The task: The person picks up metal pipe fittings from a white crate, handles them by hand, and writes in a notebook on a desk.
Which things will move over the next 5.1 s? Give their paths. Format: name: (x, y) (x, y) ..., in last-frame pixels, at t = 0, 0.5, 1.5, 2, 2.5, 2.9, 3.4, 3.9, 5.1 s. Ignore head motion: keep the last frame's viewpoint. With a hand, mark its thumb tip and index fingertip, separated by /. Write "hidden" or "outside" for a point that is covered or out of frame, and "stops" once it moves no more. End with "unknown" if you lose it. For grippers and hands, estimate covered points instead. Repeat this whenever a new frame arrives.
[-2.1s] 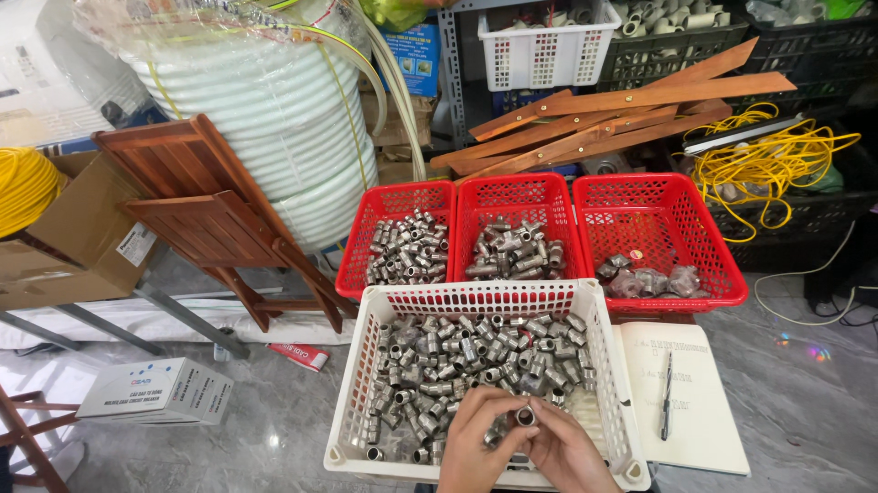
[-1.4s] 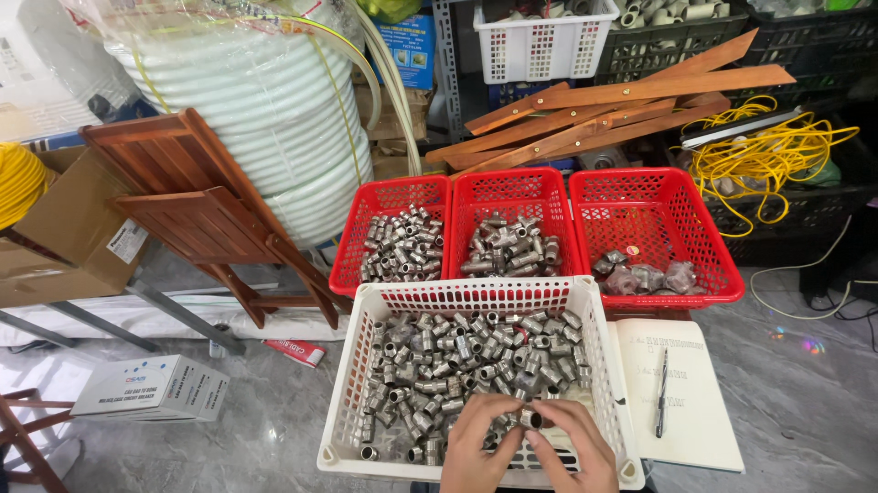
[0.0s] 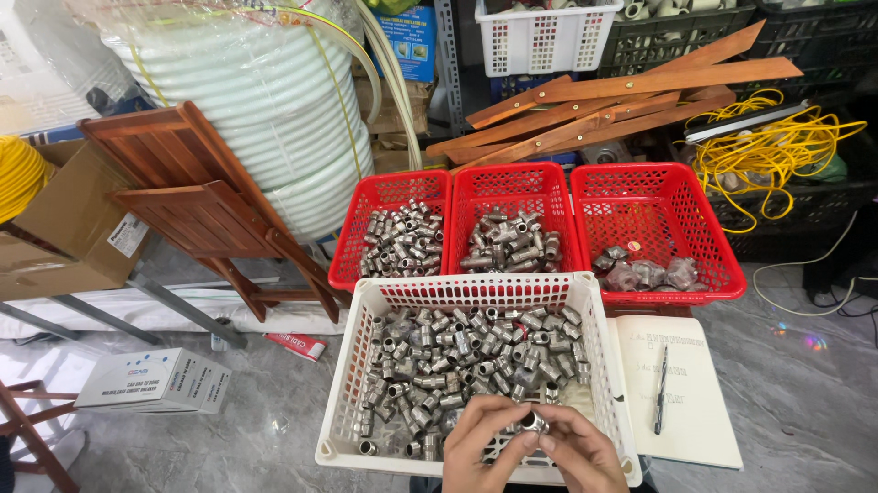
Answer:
black and silver pen: (661, 389) (661, 389) (661, 389) (661, 389) (661, 389) (661, 389) (740, 357) (735, 356) (710, 366)
steel pipe fitting: (531, 422) (527, 424) (525, 424) (434, 300) hidden hidden hidden hidden hidden
left hand: (534, 437)/(532, 411) (523, 437)/(523, 414) (513, 423)/(526, 423) (441, 302)/(434, 294) (400, 226)/(396, 223) (524, 348)/(532, 339) (736, 488)/(735, 478) (703, 488)/outside unknown
right hand: (547, 447)/(536, 413) (555, 457)/(541, 416) (530, 440)/(525, 412) (545, 441)/(537, 415) (639, 446)/(630, 422) (682, 391)/(690, 376) (723, 351)/(716, 342) (697, 348)/(709, 362) (696, 360)/(695, 347)

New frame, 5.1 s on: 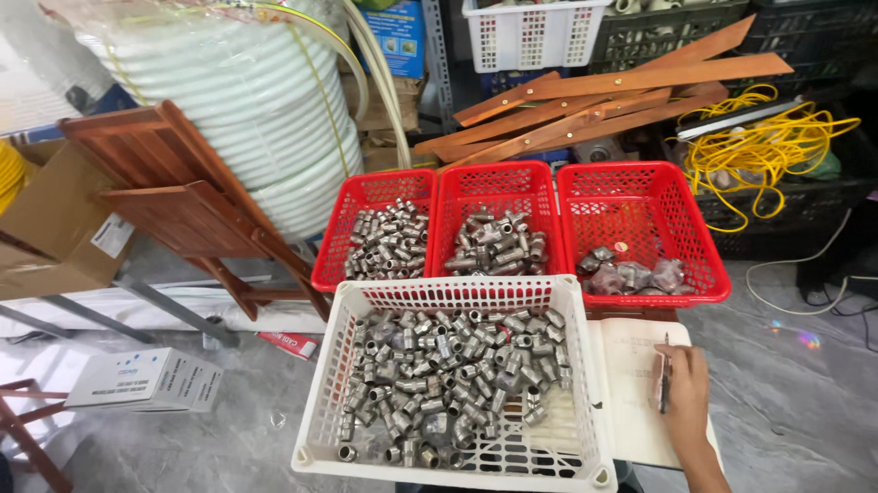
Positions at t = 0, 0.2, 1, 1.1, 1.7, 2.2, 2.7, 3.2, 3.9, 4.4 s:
black and silver pen: (665, 374) (651, 384) (627, 386) stops
steel pipe fitting: hidden hidden hidden (370, 383) (446, 421) (457, 415) (455, 431) (445, 427) (461, 427) (480, 427)
right hand: (664, 363)/(663, 350) (669, 390)/(651, 359) (665, 379)/(666, 353) (667, 375)/(678, 352) (466, 413)/(450, 406) (479, 422)/(463, 394) (455, 449)/(452, 420) (468, 446)/(460, 411) (484, 439)/(477, 412) (495, 429)/(491, 414)

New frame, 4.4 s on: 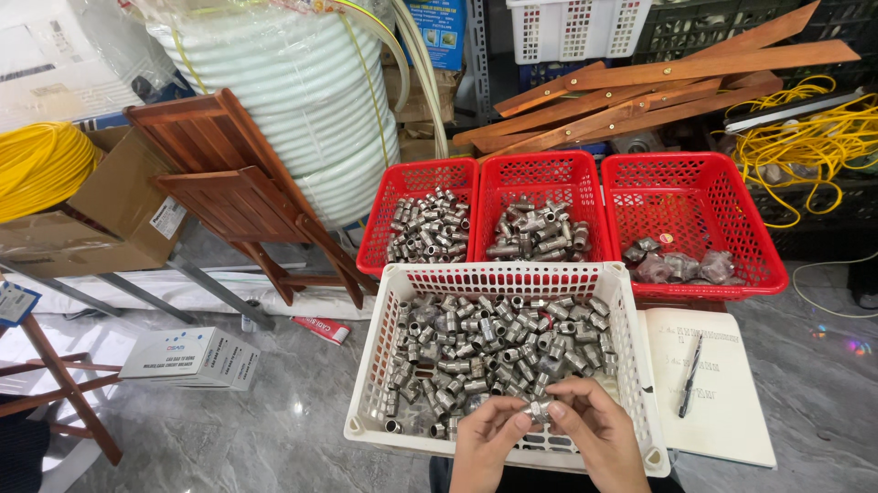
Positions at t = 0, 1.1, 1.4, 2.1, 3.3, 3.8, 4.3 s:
steel pipe fitting: (539, 409) (535, 421) (528, 406) (531, 409) (517, 373) (438, 219) hidden
left hand: (531, 420)/(533, 414) (532, 431)/(543, 406) (524, 421)/(533, 380) (530, 430)/(529, 405) (519, 378)/(514, 364) (437, 210)/(432, 214) (465, 225)/(467, 218)
right hand: (556, 411)/(549, 397) (541, 437)/(533, 411) (538, 436)/(539, 416) (541, 442)/(546, 418) (549, 402)/(531, 388) unknown

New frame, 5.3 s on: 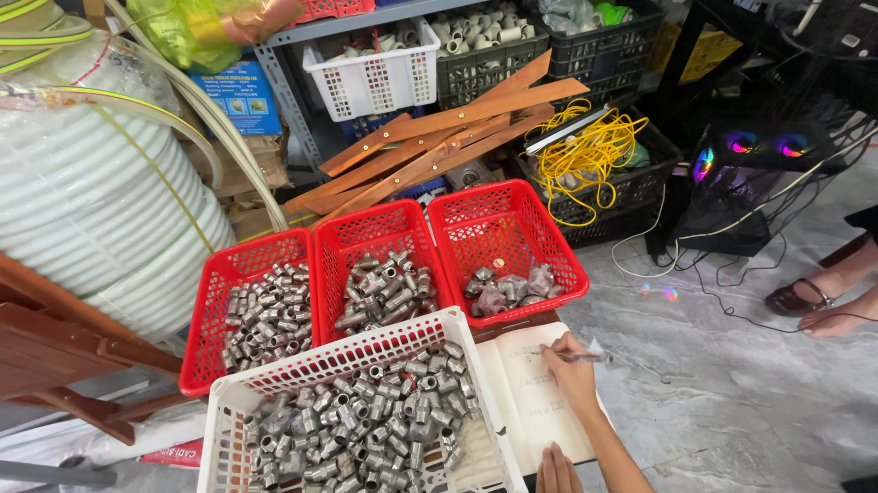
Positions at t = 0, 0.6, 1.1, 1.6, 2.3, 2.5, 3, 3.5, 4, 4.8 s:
black and silver pen: (572, 356) (565, 359) (561, 376) (535, 404) (522, 406) stops
steel pipe fitting: hidden hidden hidden hidden hidden (298, 485) (378, 469) (378, 473) (369, 464) (367, 474)
left hand: (568, 459)/(569, 457) (572, 459)/(569, 457) (568, 457)/(570, 458) outside/(437, 478) outside outside/(299, 479) (378, 486)/(371, 468) outside/(372, 471) (366, 492)/(353, 469) (374, 490)/(361, 468)
right hand: (546, 346)/(559, 358) (544, 354)/(563, 364) (556, 355)/(555, 352) (567, 383)/(542, 365) (562, 367)/(557, 353) (488, 393)/(482, 380) (387, 447)/(377, 453) (387, 449)/(377, 451) (393, 478)/(384, 434) (394, 461)/(378, 442)

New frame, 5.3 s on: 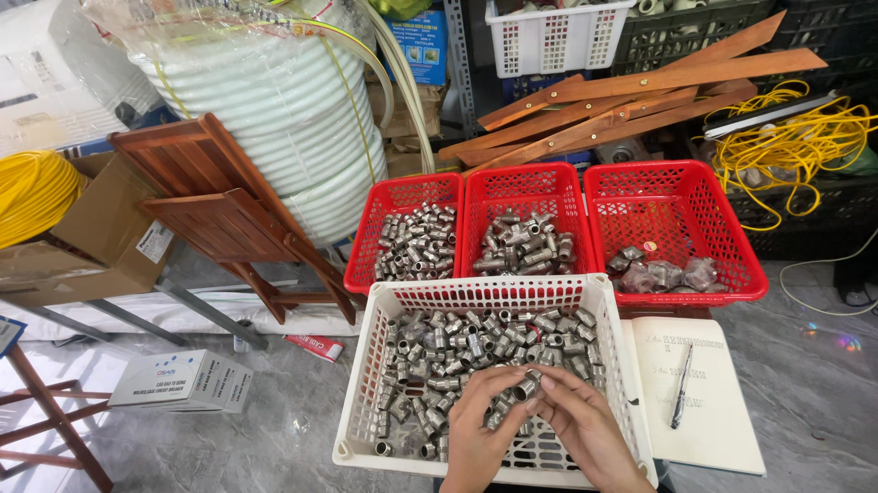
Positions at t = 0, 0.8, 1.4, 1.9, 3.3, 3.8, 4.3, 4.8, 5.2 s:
steel pipe fitting: (528, 388) (529, 396) (545, 393) (538, 401) (532, 403) (541, 413) (416, 266) hidden hidden
left hand: (533, 404)/(528, 380) (526, 406)/(529, 385) (556, 424)/(537, 396) (549, 414)/(536, 395) (540, 424)/(529, 392) (550, 428)/(543, 399) (413, 255)/(417, 264) (386, 239)/(373, 251) (466, 293)/(470, 280)
right hand: (548, 387)/(532, 370) (535, 419)/(530, 389) (558, 391)/(552, 385) (544, 386)/(540, 389) (555, 402)/(538, 395) (547, 402)/(538, 407) (568, 417)/(556, 420) (640, 417)/(621, 420) (702, 385)/(701, 379)

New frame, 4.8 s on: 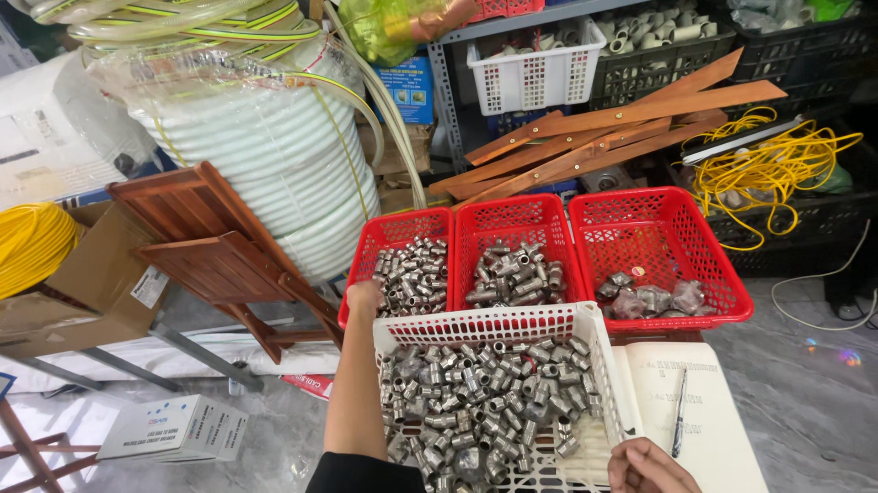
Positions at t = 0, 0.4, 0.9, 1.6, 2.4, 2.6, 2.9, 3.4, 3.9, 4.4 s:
black and silver pen: (679, 412) (679, 412) (704, 422) (748, 400) (734, 395) (736, 396) (751, 392) (673, 416) (662, 423) (662, 423)
left hand: (377, 280)/(364, 291) (454, 338)/(457, 325) outside outside outside outside outside outside (435, 481)/(418, 467) (523, 468)/(508, 433)
right hand: (637, 458)/(619, 462) (697, 420)/(696, 414) (700, 421)/(690, 408) (693, 382)/(713, 394) (689, 390)/(710, 402) (691, 392)/(715, 403) (705, 373)/(713, 381) (706, 420)/(673, 386) (703, 418)/(693, 390) (533, 468)/(517, 447)

